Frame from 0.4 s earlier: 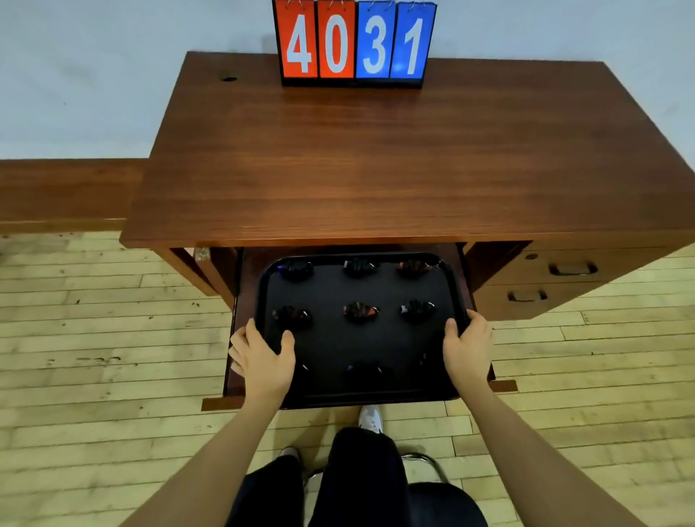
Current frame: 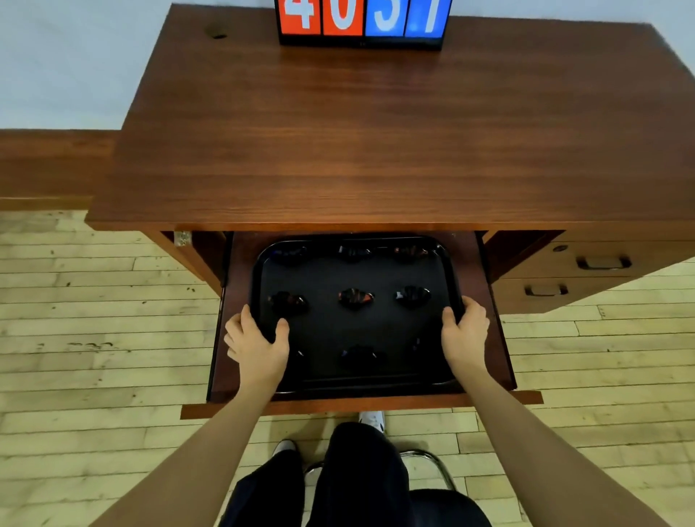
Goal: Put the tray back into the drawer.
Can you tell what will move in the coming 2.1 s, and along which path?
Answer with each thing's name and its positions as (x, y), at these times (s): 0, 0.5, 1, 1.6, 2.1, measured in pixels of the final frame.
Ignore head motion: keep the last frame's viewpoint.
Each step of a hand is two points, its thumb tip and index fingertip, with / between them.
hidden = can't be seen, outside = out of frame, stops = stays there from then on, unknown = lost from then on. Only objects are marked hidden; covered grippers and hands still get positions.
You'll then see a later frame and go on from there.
black tray with small dark items: (356, 313) (355, 310) (357, 310) (350, 255) hidden
wide wooden desk drawer: (358, 324) (358, 324) (360, 318) (357, 278) (353, 257)
left hand: (283, 321)/(248, 307) (286, 322)/(246, 304) (326, 404)/(322, 380) (321, 304)/(305, 313) (318, 259)/(309, 259)
right hand: (448, 307)/(463, 297) (438, 310)/(462, 297) (367, 405)/(378, 384) (368, 302)/(383, 310) (368, 259)/(373, 249)

